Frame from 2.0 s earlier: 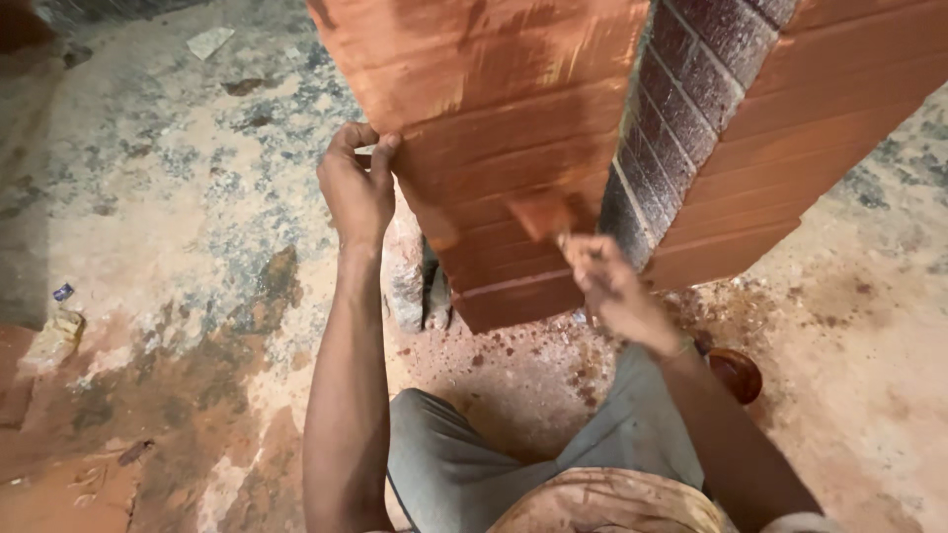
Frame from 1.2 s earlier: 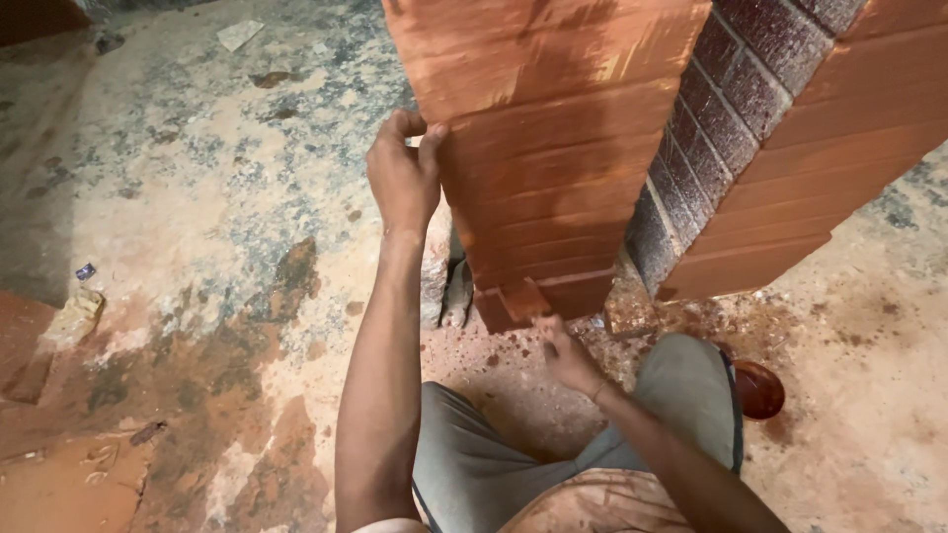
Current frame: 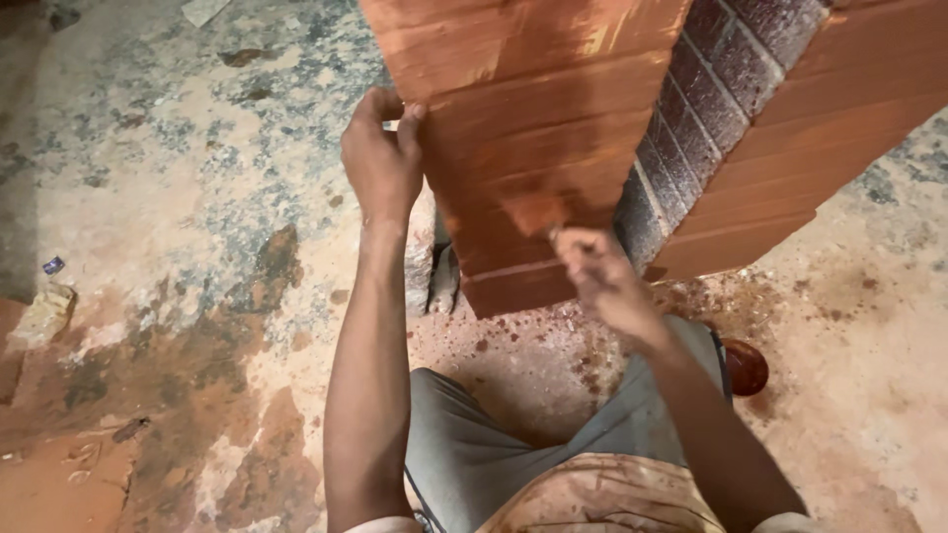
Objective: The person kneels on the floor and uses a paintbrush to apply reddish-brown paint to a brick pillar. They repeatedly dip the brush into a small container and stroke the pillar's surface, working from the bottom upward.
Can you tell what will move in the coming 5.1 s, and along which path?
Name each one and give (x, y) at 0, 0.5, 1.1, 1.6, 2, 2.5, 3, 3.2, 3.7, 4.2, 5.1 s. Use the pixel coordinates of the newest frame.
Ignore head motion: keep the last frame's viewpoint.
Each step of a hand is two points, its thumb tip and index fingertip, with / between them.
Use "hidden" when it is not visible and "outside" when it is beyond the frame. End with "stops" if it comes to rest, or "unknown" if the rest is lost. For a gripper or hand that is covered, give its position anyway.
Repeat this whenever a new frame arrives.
wide flat paintbrush: (550, 227) (605, 232) (561, 292) (585, 244) (559, 182) (570, 257) (533, 230) (536, 319) (565, 227) (517, 305) (484, 231)
left hand: (416, 106)/(403, 110) (410, 108)/(399, 113) (592, 324)/(589, 306) (581, 280)/(585, 256) (561, 226)/(565, 224) (568, 292)/(581, 298) (535, 262)/(538, 257) (538, 330)/(547, 344) (554, 270)/(568, 282) (519, 323)/(526, 334) (487, 268)/(498, 264)
right hand: (566, 273)/(561, 251) (610, 273)/(611, 249) (594, 337)/(590, 310) (651, 134)/(628, 63) (650, 144)/(630, 69) (641, 156)/(631, 78) (623, 171)/(631, 84) (604, 187)/(636, 87) (607, 191)/(638, 82) (605, 191)/(633, 81) (583, 224)/(605, 138)

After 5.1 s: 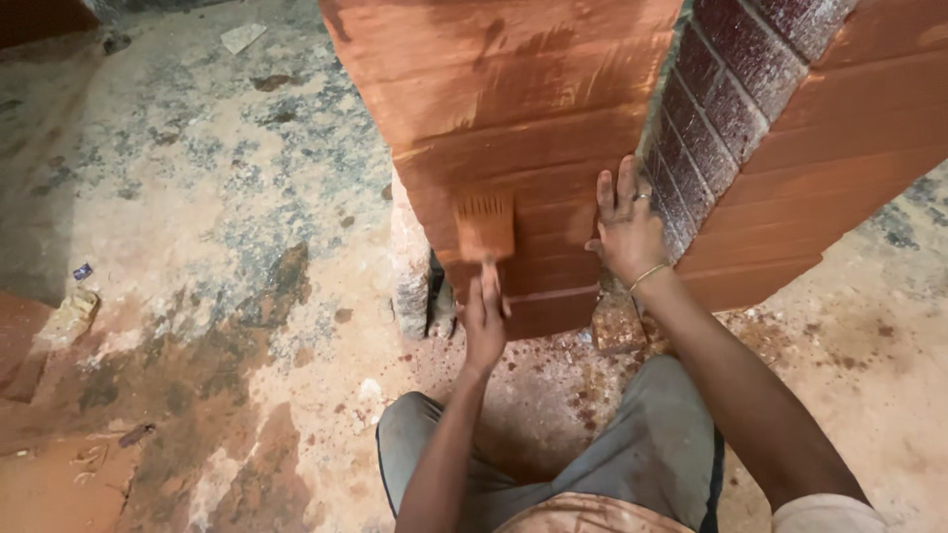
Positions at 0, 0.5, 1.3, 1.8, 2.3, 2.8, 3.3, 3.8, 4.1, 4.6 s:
wide flat paintbrush: (487, 253) (484, 325) (476, 356) (457, 291) (548, 342) (444, 344) (568, 338) (433, 371) (541, 341) (440, 346)
left hand: (489, 289)/(500, 286) (483, 345)/(497, 364) (474, 366)/(485, 385) (455, 328)/(468, 335) (531, 370)/(540, 371) (445, 370)/(448, 358) (555, 369)/(558, 352) (461, 384)/(442, 370) (555, 367)/(548, 347) (459, 374)/(454, 363)

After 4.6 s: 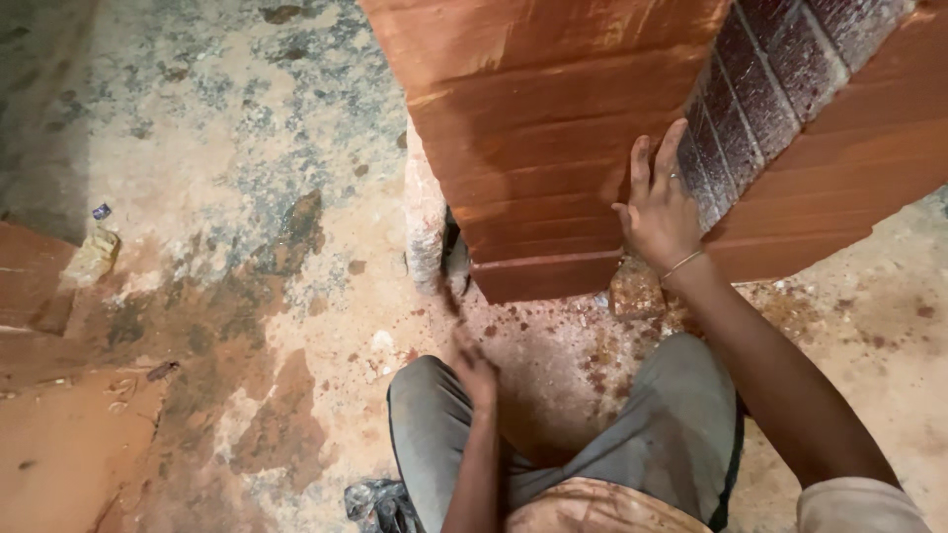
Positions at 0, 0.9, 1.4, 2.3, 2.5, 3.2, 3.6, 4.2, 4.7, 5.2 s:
wide flat paintbrush: (452, 308) (554, 301) (527, 288) (542, 233) (469, 262) (522, 247) (711, 247) (581, 218) (608, 290) (693, 159)
left hand: (470, 338)/(465, 326) (556, 344)/(549, 321) (533, 338)/(527, 319) (478, 127)/(465, 87) (466, 128)/(465, 94) (463, 128)/(465, 97) (462, 128)/(464, 99) (461, 130)/(461, 101) (458, 130)/(458, 99) (448, 136)/(456, 105)
right hand: (615, 207)/(648, 138) (630, 205)/(661, 142) (571, 266)/(600, 206) (544, 276)/(541, 256) (500, 303)/(495, 280) (521, 298)/(525, 274) (679, 283)/(703, 262) (591, 281)/(586, 250) (615, 317)/(608, 309) (678, 249)/(695, 199)

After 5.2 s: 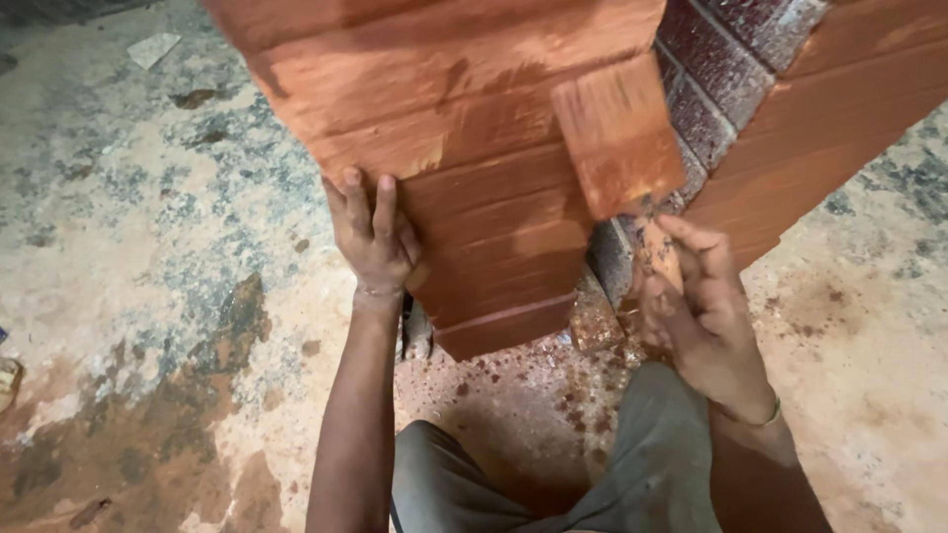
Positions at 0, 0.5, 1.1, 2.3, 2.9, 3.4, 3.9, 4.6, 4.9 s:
wide flat paintbrush: (640, 200) (543, 338) (506, 268) (606, 284) (630, 284) (642, 279) (511, 294) (596, 220) (567, 347)
left hand: (386, 206)/(389, 178) (384, 205)/(381, 183) (385, 219)/(384, 196) (390, 210)/(381, 190) (390, 213)/(386, 192) (397, 217)/(392, 196) (372, 222)/(360, 199) (379, 226)/(365, 199) (379, 227)/(366, 202)
right hand: (644, 292)/(650, 239) (553, 378)/(546, 347) (516, 330)/(520, 291) (614, 331)/(609, 316) (632, 324)/(635, 304) (621, 325)/(617, 312) (529, 340)/(521, 322) (602, 288)/(604, 266) (580, 377)/(570, 359)

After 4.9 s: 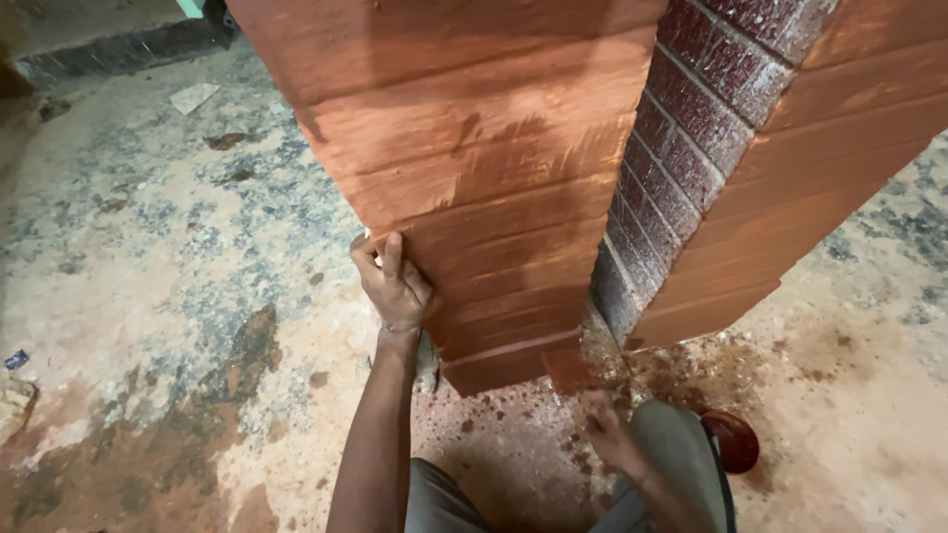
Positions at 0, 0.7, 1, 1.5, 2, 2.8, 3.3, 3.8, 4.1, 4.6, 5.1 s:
wide flat paintbrush: (575, 383) (517, 302) (514, 403) (561, 261) (483, 396) (546, 293) (567, 338) (601, 274) (577, 393) (798, 451) (737, 490)
left hand: (404, 257)/(395, 233) (406, 252)/(400, 231) (406, 249)/(403, 230) (408, 243)/(405, 222) (408, 242)/(404, 221) (402, 245)/(397, 222) (398, 244)/(391, 224) (395, 246)/(391, 224) (394, 250)/(382, 224) (360, 322)/(298, 321) unknown
right hand: (588, 414)/(578, 395) (531, 362)/(529, 340) (518, 426)/(510, 407) (561, 339)/(562, 294) (495, 426)/(489, 412) (564, 346)/(565, 333) (586, 385)/(580, 373) (606, 324)/(608, 298) (586, 432)/(584, 406) (798, 498)/(799, 467) (743, 519)/(738, 501)

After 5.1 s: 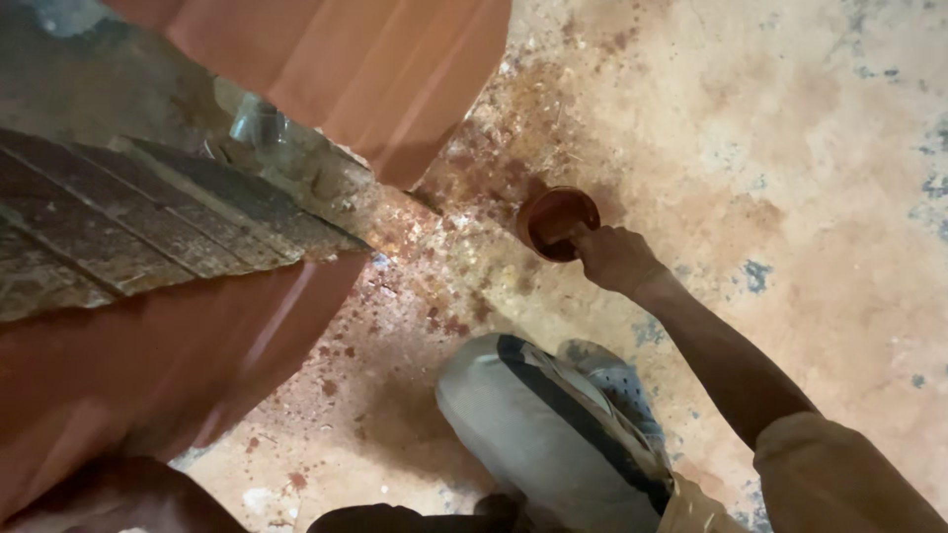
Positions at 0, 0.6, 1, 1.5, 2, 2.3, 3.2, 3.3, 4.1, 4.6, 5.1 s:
wide flat paintbrush: (570, 230) (602, 210) (588, 197) (438, 223) outside (198, 100) (199, 183) (214, 200) (218, 225) (178, 416) (297, 227)
right hand: (586, 250)/(578, 235) (632, 247)/(615, 225) (615, 248)/(603, 222) (455, 294)/(428, 261) (101, 304)/(41, 272) (281, 191)/(255, 144) (275, 232)/(231, 195) (281, 246)/(260, 234) (276, 267)/(245, 237) (240, 439)/(224, 423) (324, 257)/(320, 232)

